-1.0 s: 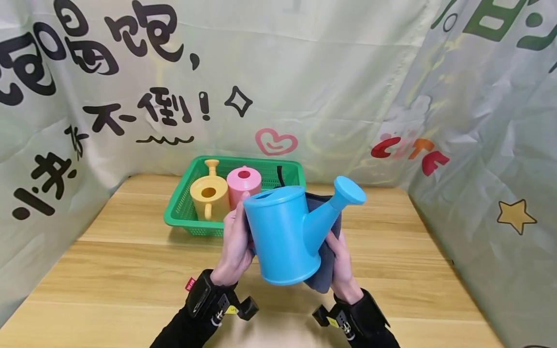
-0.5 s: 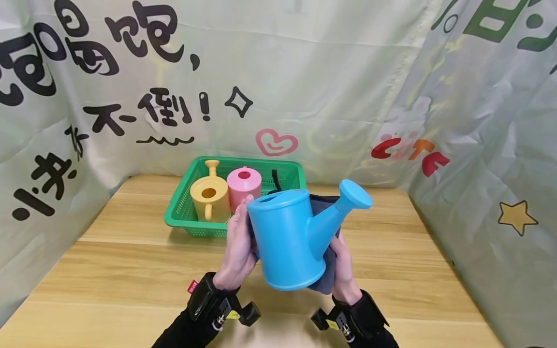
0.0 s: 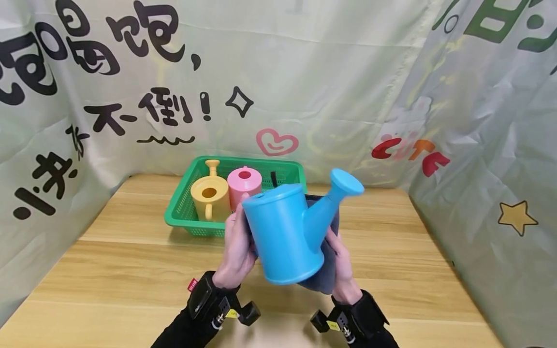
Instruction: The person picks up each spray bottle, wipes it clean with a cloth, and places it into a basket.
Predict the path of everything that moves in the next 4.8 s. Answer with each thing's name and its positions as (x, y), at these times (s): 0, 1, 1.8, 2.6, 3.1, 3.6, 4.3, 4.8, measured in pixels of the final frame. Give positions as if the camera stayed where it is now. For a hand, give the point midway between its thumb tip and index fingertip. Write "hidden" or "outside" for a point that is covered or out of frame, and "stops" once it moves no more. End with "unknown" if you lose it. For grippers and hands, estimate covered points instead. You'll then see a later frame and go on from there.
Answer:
blue watering can: (284, 235) (295, 207) (297, 207) (293, 209) (292, 211) (289, 213) (277, 208) (286, 216)
dark gray cloth: (327, 261) (335, 224) (331, 224) (324, 229) (324, 230) (316, 231) (303, 234) (314, 233)
left hand: (257, 203) (262, 213) (274, 222) (275, 223) (276, 222) (277, 222) (275, 223) (279, 232)
right hand: (326, 221) (344, 213) (336, 212) (328, 218) (326, 216) (318, 218) (306, 223) (319, 216)

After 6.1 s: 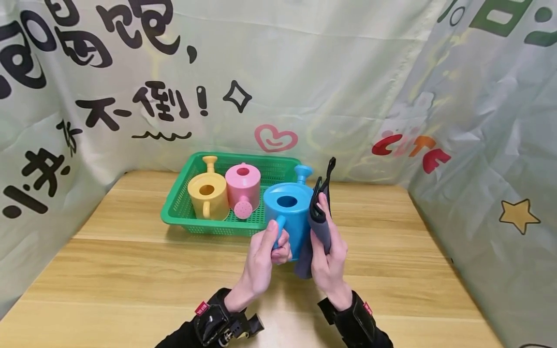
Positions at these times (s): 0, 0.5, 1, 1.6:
blue watering can: (290, 219) (291, 221) (276, 200) (277, 179)
dark gray cloth: (318, 232) (325, 224) (327, 225) (356, 208)
left hand: (283, 238) (281, 238) (257, 223) (272, 195)
right hand: (321, 217) (329, 208) (342, 204) (369, 190)

